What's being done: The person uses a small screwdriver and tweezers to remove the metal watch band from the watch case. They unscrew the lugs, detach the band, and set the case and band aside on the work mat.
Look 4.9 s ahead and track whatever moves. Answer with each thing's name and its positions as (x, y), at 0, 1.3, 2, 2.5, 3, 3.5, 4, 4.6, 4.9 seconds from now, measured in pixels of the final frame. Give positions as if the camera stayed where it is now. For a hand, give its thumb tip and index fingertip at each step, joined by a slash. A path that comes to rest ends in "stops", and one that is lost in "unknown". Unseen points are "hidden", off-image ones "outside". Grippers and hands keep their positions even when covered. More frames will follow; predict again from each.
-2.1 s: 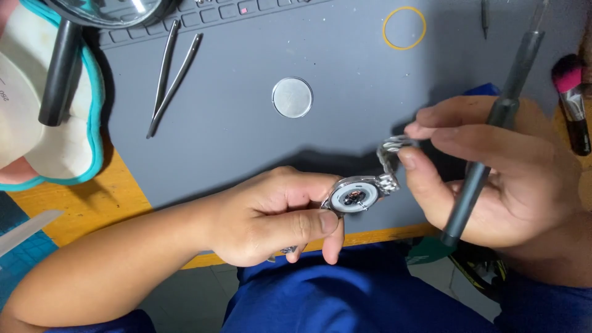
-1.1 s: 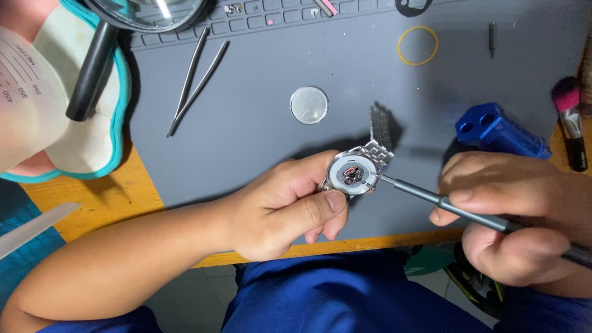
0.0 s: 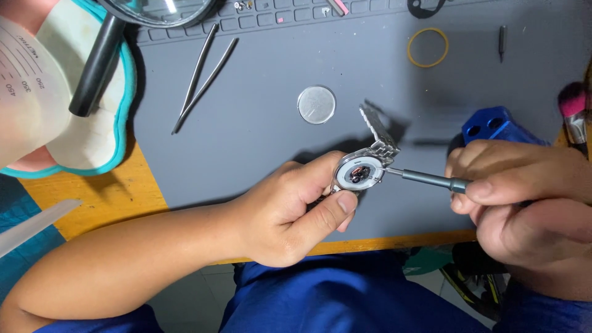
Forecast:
silver wristwatch case: (359, 172) (357, 176) (368, 162) (366, 143) (368, 135) (374, 138) (369, 141) (374, 191) (375, 178)
dark gray precision screwdriver: (462, 187) (483, 181) (417, 198) (470, 142) (485, 129) (377, 198) (349, 200) (455, 148) (530, 175)
white plastic spacer ring: (359, 173) (356, 178) (358, 175) (428, 143) (407, 106) stops
metal watch band half with clasp: hidden hidden hidden (312, 206) (317, 199) (312, 220) (298, 229) (327, 212) (334, 189)
left hand: (352, 197)/(343, 211) (350, 195)/(343, 212) (347, 195)/(359, 209) (334, 189)/(379, 181) (331, 184)/(388, 155) (320, 109)/(392, 181) (324, 123)/(330, 190) (347, 224)/(368, 230) (339, 192)/(339, 177)
right hand: (576, 218)/(475, 196) (542, 176)/(473, 178) (377, 218)/(376, 217) (408, 165)/(417, 165) (461, 112)/(444, 125) (341, 236)/(338, 228) (334, 228)/(323, 233) (381, 203)/(395, 193) (408, 188)/(417, 196)

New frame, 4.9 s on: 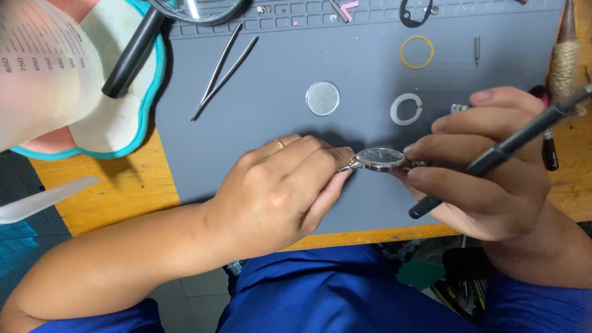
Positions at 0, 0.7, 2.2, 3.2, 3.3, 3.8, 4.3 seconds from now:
silver wristwatch case: (380, 159) (388, 180) (385, 186) (396, 190) (400, 185) (388, 154) (378, 144)
dark gray precision screwdriver: (504, 150) (497, 162) (456, 174) (506, 94) (498, 104) outside (481, 239)
metal watch band half with clasp: (346, 167) (332, 205) (283, 232) (297, 233) (305, 229) (306, 223) (354, 166)
left hand: (351, 170)/(350, 158) (355, 208)/(350, 198) (352, 195)/(356, 195) (363, 204)/(365, 202) (368, 199)/(369, 196) (358, 181)/(342, 180) (349, 173)/(370, 144)
right hand: (407, 169)/(415, 175) (401, 175)/(436, 162) (411, 180)/(401, 187) (487, 99)/(486, 83) (492, 116)/(478, 83) (577, 140)/(571, 106) (439, 226)/(453, 211)

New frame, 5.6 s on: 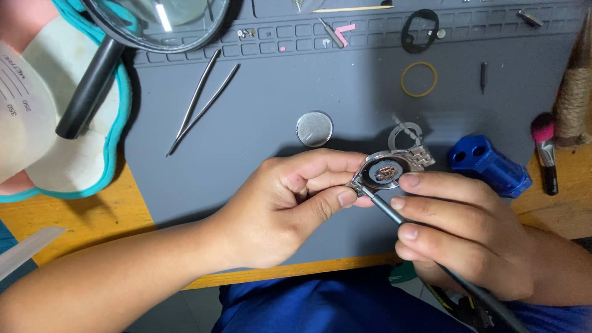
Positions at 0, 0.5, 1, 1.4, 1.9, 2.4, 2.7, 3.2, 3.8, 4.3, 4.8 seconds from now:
silver wristwatch case: (385, 171) (383, 173) (378, 174) (377, 174) (377, 173) (377, 173) (377, 170) (375, 169) (375, 172) (376, 174) (385, 190)
dark gray precision screwdriver: (444, 265) (439, 264) (429, 263) (425, 262) (428, 259) (431, 257) (438, 255) (437, 254) (429, 253) (431, 255) (471, 186)
metal watch band half with clasp: (355, 188) (352, 189) (313, 204) (318, 202) (319, 201) (319, 200) (317, 197) (315, 196) (318, 198) (320, 198) (357, 194)
left hand: (351, 198)/(376, 168) (349, 197)/(376, 170) (349, 194)/(367, 162) (348, 192)/(363, 162) (350, 190)/(367, 163) (350, 189)/(367, 160) (350, 188)/(370, 159) (350, 187)/(369, 158) (350, 189)/(367, 160) (348, 187)/(367, 163) (350, 199)/(376, 171)
right hand: (410, 252)/(407, 232) (406, 248)/(405, 231) (398, 249)/(394, 230) (397, 247)/(392, 229) (399, 246)/(393, 226) (402, 248)/(397, 225) (404, 237)/(403, 225) (394, 227)/(396, 219) (397, 239)/(393, 217) (397, 239)/(394, 219) (392, 242)/(424, 189)

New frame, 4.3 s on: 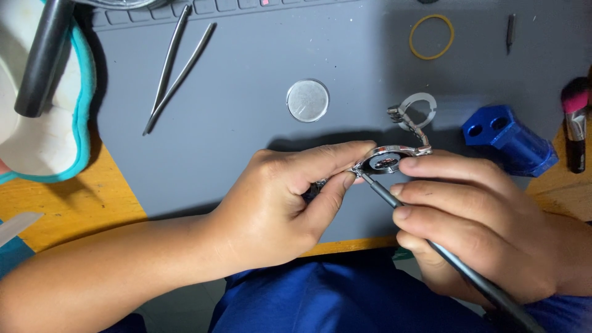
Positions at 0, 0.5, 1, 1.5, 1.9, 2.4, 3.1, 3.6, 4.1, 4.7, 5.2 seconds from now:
silver wristwatch case: (384, 159) (393, 178) (369, 186) (380, 189) (386, 187) (362, 170) (352, 191) (348, 189) (348, 212) (346, 226) (346, 232)
dark gray precision screwdriver: (446, 253) (499, 173) (476, 192) (513, 185) (514, 171) (556, 199) (521, 265) (515, 288) (468, 279) (447, 277) (442, 274)
metal watch band half with clasp: (317, 187) (360, 183) (312, 190) (351, 193) (357, 207) (352, 216) (344, 227) (387, 207) (384, 196) (377, 191) (372, 188)
left hand: (350, 174)/(373, 146) (352, 189)/(383, 155) (348, 186)/(360, 185) (347, 191)/(345, 208) (353, 208)/(347, 225) (361, 196)/(338, 213) (350, 214)/(361, 194) (351, 221)/(375, 152) (359, 241)/(357, 172) (363, 248)/(356, 190) (373, 255)/(349, 203)
right hand: (407, 235)/(404, 212) (400, 234)/(441, 176) (396, 212)/(415, 207) (414, 220)/(450, 210) (420, 195)/(455, 188) (507, 233)/(445, 153) (486, 254)/(460, 211) (447, 263)/(458, 246) (432, 279)/(449, 257) (412, 283)/(434, 263) (408, 277)/(434, 259)

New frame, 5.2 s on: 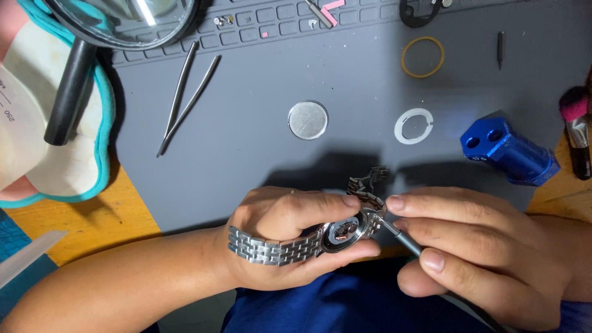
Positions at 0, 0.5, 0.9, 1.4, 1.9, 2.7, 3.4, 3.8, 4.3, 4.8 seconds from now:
silver wristwatch case: (344, 230) (343, 230) (344, 232) (348, 240) (352, 238) (367, 222) (343, 205) (343, 176) (331, 210) (310, 206)
dark gray precision screwdriver: (439, 270) (426, 265) (427, 266) (429, 268) (429, 266) (437, 270) (483, 255) (483, 198) (499, 228) (465, 259)
metal watch band half with clasp: (368, 188) (366, 186) (366, 186) (365, 182) (365, 181) (370, 179) (351, 162) stops
left hand: (372, 253)/(345, 202) (374, 252)/(333, 200) (376, 251)/(334, 200) (375, 247)/(347, 217) (372, 244)/(354, 218) (374, 236)/(359, 216) (368, 221)/(343, 185) (335, 195)/(353, 144) (334, 223)/(318, 209) (330, 205)/(344, 200)
right hand: (408, 274)/(430, 255) (394, 272)/(422, 257) (400, 271)/(422, 260) (394, 271)/(421, 255) (395, 274)/(420, 255) (404, 279)/(419, 251) (441, 253)/(449, 220) (431, 194)/(418, 152) (441, 203)/(459, 203) (427, 242)/(422, 208)

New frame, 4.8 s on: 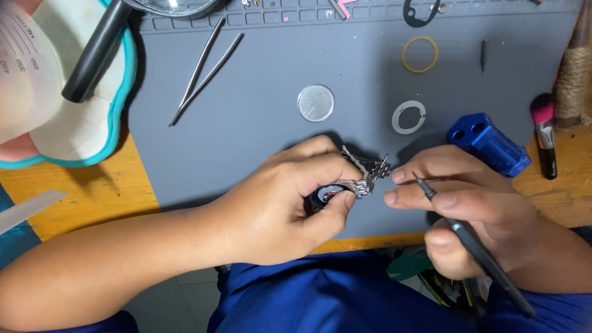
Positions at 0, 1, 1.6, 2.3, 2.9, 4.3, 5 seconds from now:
silver wristwatch case: (331, 195) (328, 186) (334, 182) (337, 177) (337, 178) (331, 171) (335, 159)
dark gray precision screwdriver: (474, 245) (437, 241) (427, 238) (430, 242) (435, 243) (437, 205) (413, 191)
left hand: (351, 194)/(363, 191) (352, 186)/(355, 189) (349, 186)/(350, 178) (346, 184)/(349, 173) (346, 184)/(351, 174) (354, 174)/(361, 174) (358, 159)/(362, 183)
right hand: (437, 231)/(435, 199) (385, 225)/(396, 196) (376, 214)/(389, 191) (377, 210)/(380, 197) (378, 212)/(379, 196) (396, 182)/(394, 176) (371, 173)/(381, 169)

